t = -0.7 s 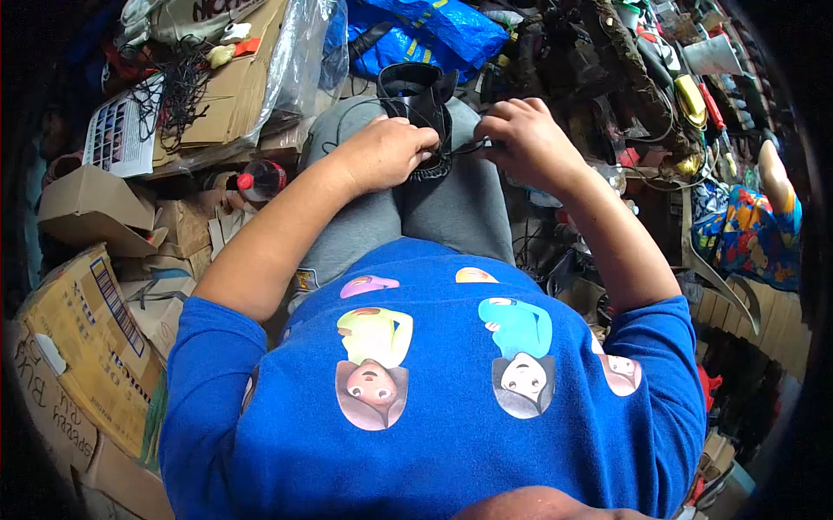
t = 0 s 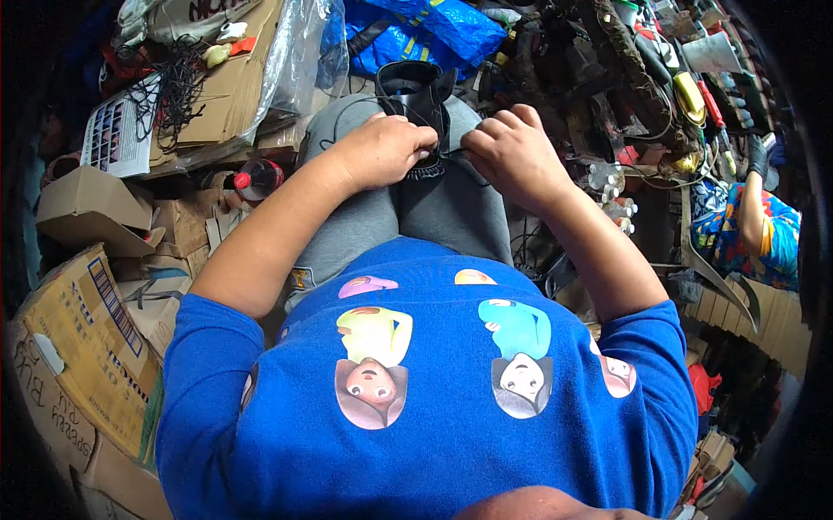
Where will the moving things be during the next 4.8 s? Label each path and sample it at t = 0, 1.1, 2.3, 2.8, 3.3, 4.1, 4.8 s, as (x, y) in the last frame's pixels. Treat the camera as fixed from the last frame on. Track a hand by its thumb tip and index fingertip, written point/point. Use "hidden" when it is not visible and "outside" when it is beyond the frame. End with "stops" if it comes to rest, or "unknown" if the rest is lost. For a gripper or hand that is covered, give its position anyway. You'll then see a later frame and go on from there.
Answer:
black shoe: (419, 112) (399, 112) (415, 117) stops
black shoelace: (461, 157) (449, 146) (448, 147) (444, 149) (444, 143) (466, 151) (454, 145)
left hand: (422, 156)/(424, 147) (421, 178)/(429, 194) (432, 149)/(438, 138) (422, 155)/(444, 147) (425, 140)/(439, 132) (316, 63)/(319, 105) (420, 175)/(413, 152)
right hand: (471, 158)/(477, 149) (508, 92)/(493, 115) (467, 151)/(456, 141) (469, 162)/(454, 155) (465, 153)/(454, 145) (501, 162)/(520, 169) (478, 102)/(471, 82)

